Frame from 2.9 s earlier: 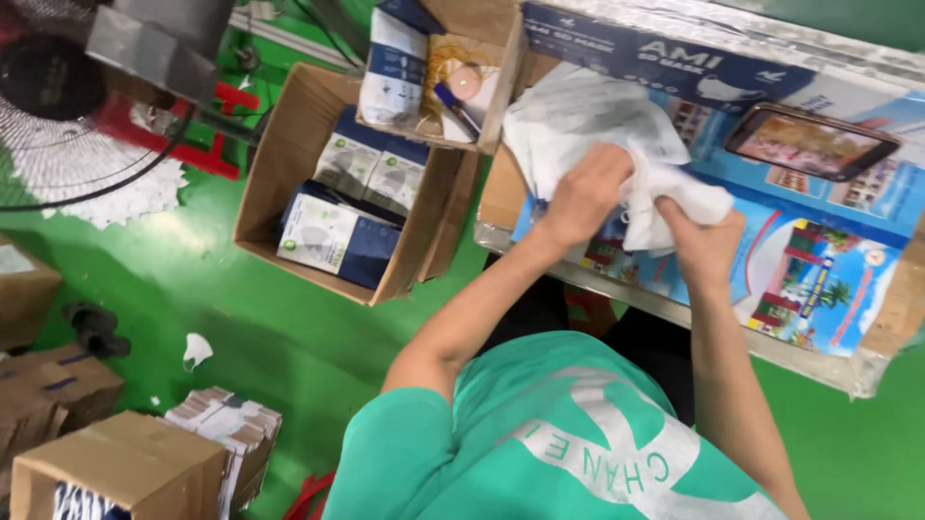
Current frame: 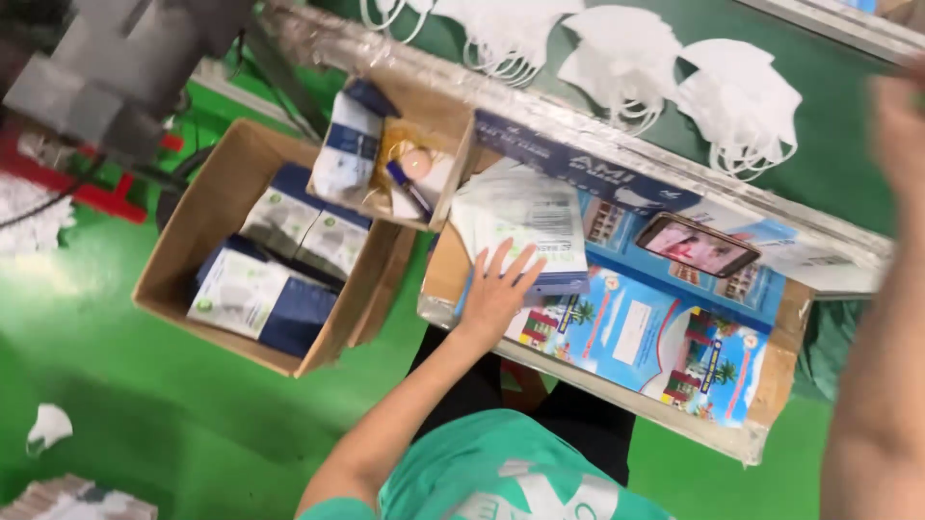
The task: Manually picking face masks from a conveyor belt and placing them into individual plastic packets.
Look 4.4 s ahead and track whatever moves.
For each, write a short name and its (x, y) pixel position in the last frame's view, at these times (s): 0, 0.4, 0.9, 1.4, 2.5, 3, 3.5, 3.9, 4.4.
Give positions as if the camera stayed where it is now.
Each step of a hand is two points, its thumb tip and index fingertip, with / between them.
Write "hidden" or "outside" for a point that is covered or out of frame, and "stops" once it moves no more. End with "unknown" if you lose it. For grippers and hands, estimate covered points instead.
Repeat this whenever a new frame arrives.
stack of white face masks: (740, 98) (776, 122) (856, 306) (695, 373) (617, 339) (606, 348) (646, 378) (686, 407) hidden
white and navy plastic packet: (532, 231) (532, 231) (532, 231) (532, 231) (541, 248) (562, 269) (591, 292) (636, 293) (680, 338)
left hand: (516, 294)/(537, 256) (543, 301)/(545, 261) (766, 356)/(808, 293) (644, 355)/(679, 292) (561, 310)/(562, 300) (588, 309)/(589, 298) (598, 344)/(574, 301) (637, 370)/(631, 350) (716, 324)/(740, 293)

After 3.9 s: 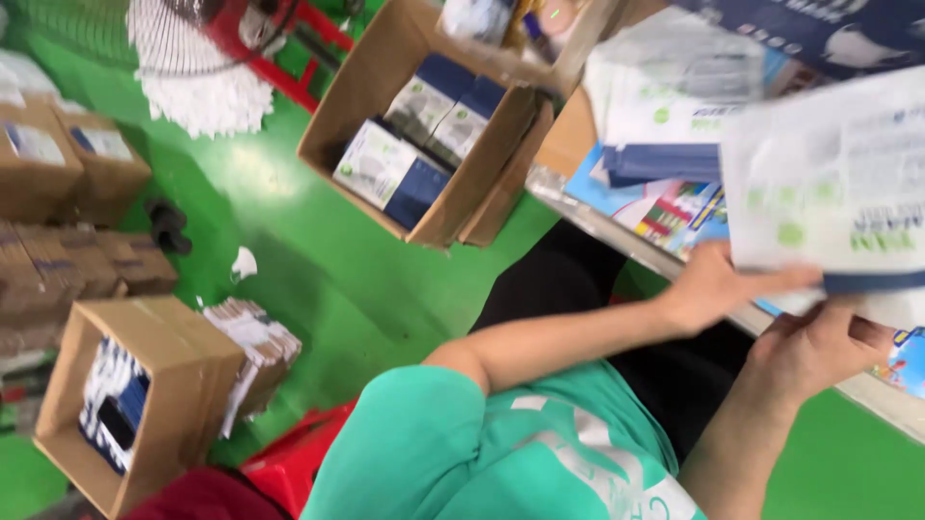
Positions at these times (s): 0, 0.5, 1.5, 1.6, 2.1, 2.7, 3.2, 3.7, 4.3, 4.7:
stack of white face masks: outside outside outside outside outside outside (917, 232) (837, 236) (851, 191) (767, 177)
white and navy plastic packet: (827, 195) (884, 240) (895, 284) (895, 280) hidden hidden hidden hidden hidden hidden
white and navy plastic packet: (672, 108) (672, 108) (672, 108) (672, 108) (672, 108) (672, 108) (672, 108) (672, 108) (693, 117) (695, 107)
left hand: (798, 280)/(796, 260) outside outside (912, 198)/(901, 185) (718, 198)/(768, 129) (817, 152)/(863, 95) (819, 233)/(896, 191) (770, 247)/(841, 196) (689, 169)/(705, 155) (721, 172)/(735, 156)
right hand: (832, 275)/(842, 259) (912, 319)/outside outside/(916, 318) outside outside outside (883, 254)/outside (792, 265)/(901, 222) (833, 193)/(850, 180) (760, 186)/(776, 171)

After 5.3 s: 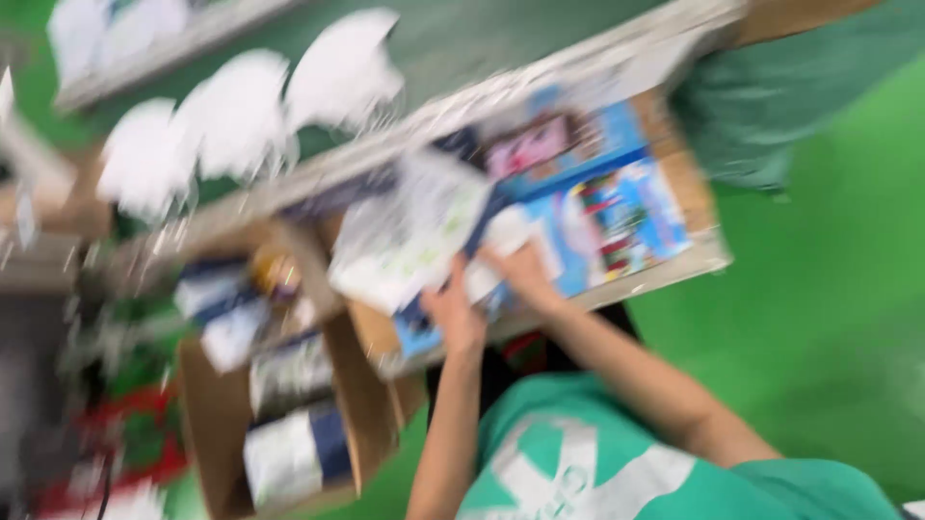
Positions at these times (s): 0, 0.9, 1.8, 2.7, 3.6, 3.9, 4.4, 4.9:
stack of white face masks: (506, 243) (548, 233) hidden hidden hidden hidden hidden hidden
stack of white face masks: (344, 75) (344, 75) (344, 75) (478, 56) (535, 253) (530, 248) (499, 246) (469, 250)
white and navy plastic packet: (431, 220) (466, 227) (519, 268) hidden hidden hidden hidden hidden
left hand: (457, 258)/(443, 247) (514, 276)/(512, 252) (469, 277)/(470, 268) (450, 297)/(438, 269) (526, 271)/(501, 205) (519, 270)/(504, 224) (450, 290)/(449, 276) (455, 275)/(448, 257)
right hand: (485, 250)/(484, 235) (542, 245)/(536, 230) (547, 233)/(547, 227) (479, 58)/(498, 10) (530, 283)/(534, 199) (545, 274)/(531, 241) (504, 247)/(503, 230) (475, 260)/(477, 243)

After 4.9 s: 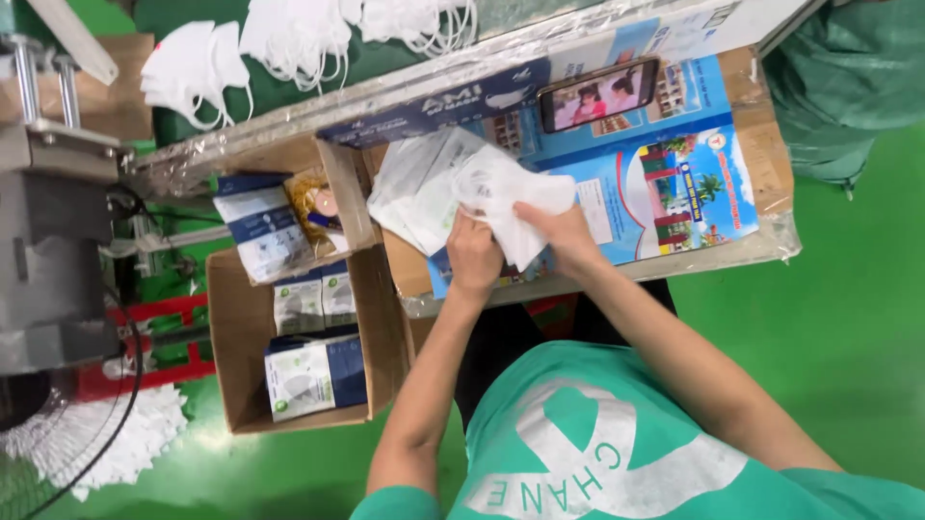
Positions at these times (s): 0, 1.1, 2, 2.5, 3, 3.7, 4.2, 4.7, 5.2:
stack of white face masks: (513, 199) (591, 187) hidden hidden hidden hidden hidden hidden hidden
stack of white face masks: (416, 17) (416, 17) (416, 17) (416, 17) (416, 17) outside outside (641, 173) (597, 215)
white and navy plastic packet: (445, 188) (565, 170) (545, 199) (598, 219) hidden hidden hidden hidden hidden
left hand: (495, 224)/(491, 203) (587, 281)/(593, 259) (510, 183)/(522, 181) (562, 210)/(553, 207) (464, 241)/(463, 202) (476, 229)/(472, 205) (505, 196)/(494, 161) (602, 183)/(612, 145) (572, 232)/(565, 163)
right hand: (519, 210)/(523, 193) (610, 221)/(616, 202) (606, 219)/(594, 215) (634, 181)/(661, 124) unknown

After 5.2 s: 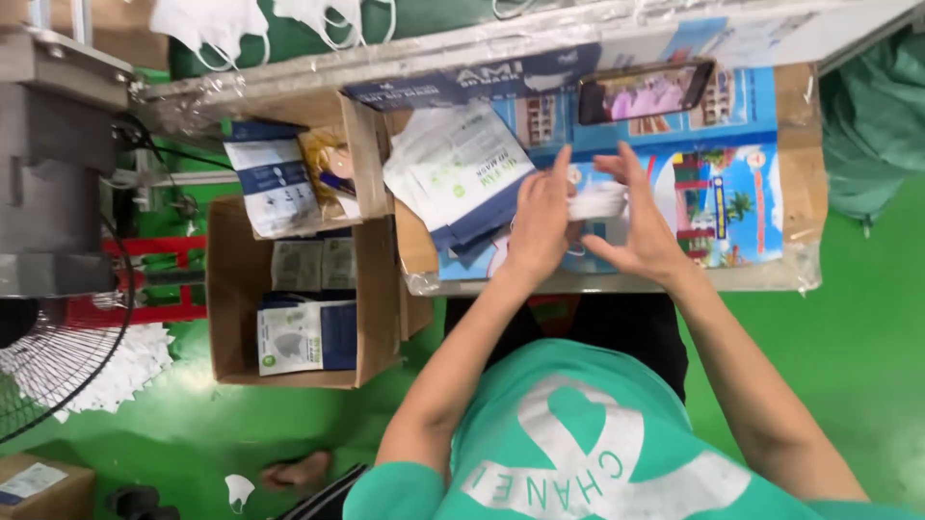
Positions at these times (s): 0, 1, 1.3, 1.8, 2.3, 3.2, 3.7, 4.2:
stack of white face masks: (596, 204) (409, 252) (468, 244) (500, 242) (533, 198) hidden hidden hidden
white and navy plastic packet: (470, 176) (462, 163) (515, 144) (502, 165) (515, 168) (590, 213) hidden hidden
left hand: (568, 217)/(569, 145) (508, 205)/(509, 193) (502, 196)/(494, 190) (510, 199)/(484, 176) (571, 266)/(577, 246) (541, 199)/(535, 201) (476, 204)/(465, 161) (434, 208)/(420, 177)
right hand: (580, 238)/(617, 143) (532, 178)/(537, 158) (555, 187)/(567, 176) (542, 198)/(544, 174) (582, 183)/(581, 166) (640, 169)/(675, 106) unknown

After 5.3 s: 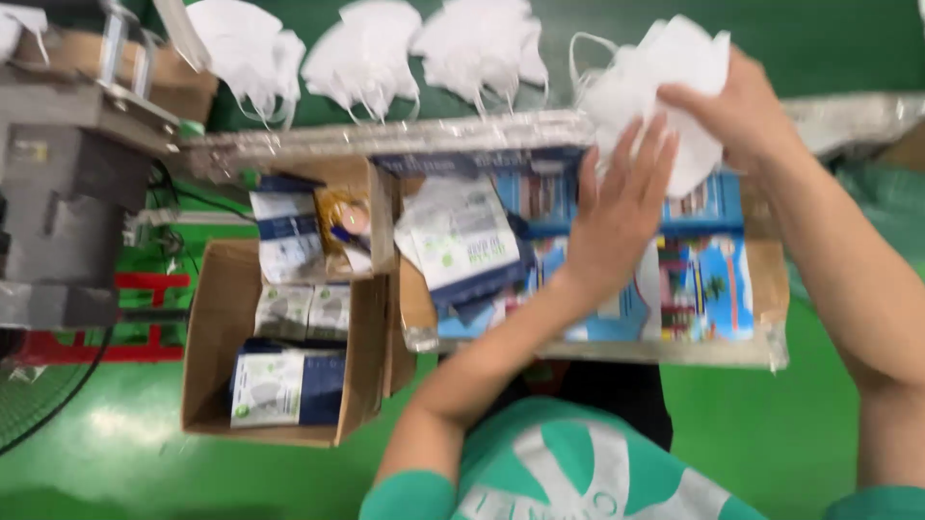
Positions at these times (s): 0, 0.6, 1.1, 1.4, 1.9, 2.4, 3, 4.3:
stack of white face masks: (658, 101) (611, 268) (612, 273) (623, 290) (552, 248) (526, 248) (590, 249) hidden
white and navy plastic packet: (465, 238) (465, 238) (465, 238) (465, 238) (471, 216) (466, 217) (516, 235) (551, 278)
left hand: (642, 204)/(657, 140) (604, 293)/(595, 216) (591, 288)/(605, 226) (591, 296)/(599, 280) (488, 276)/(491, 261) (503, 271)/(507, 254) (549, 288)/(547, 278) (528, 269)/(524, 260)
right hand: (666, 92)/(668, 67) (600, 300)/(645, 214) (605, 302)/(643, 232) (604, 294)/(625, 233) (555, 263)/(559, 238) (524, 258)/(526, 237) (563, 258)/(575, 242) (611, 272)/(596, 255)

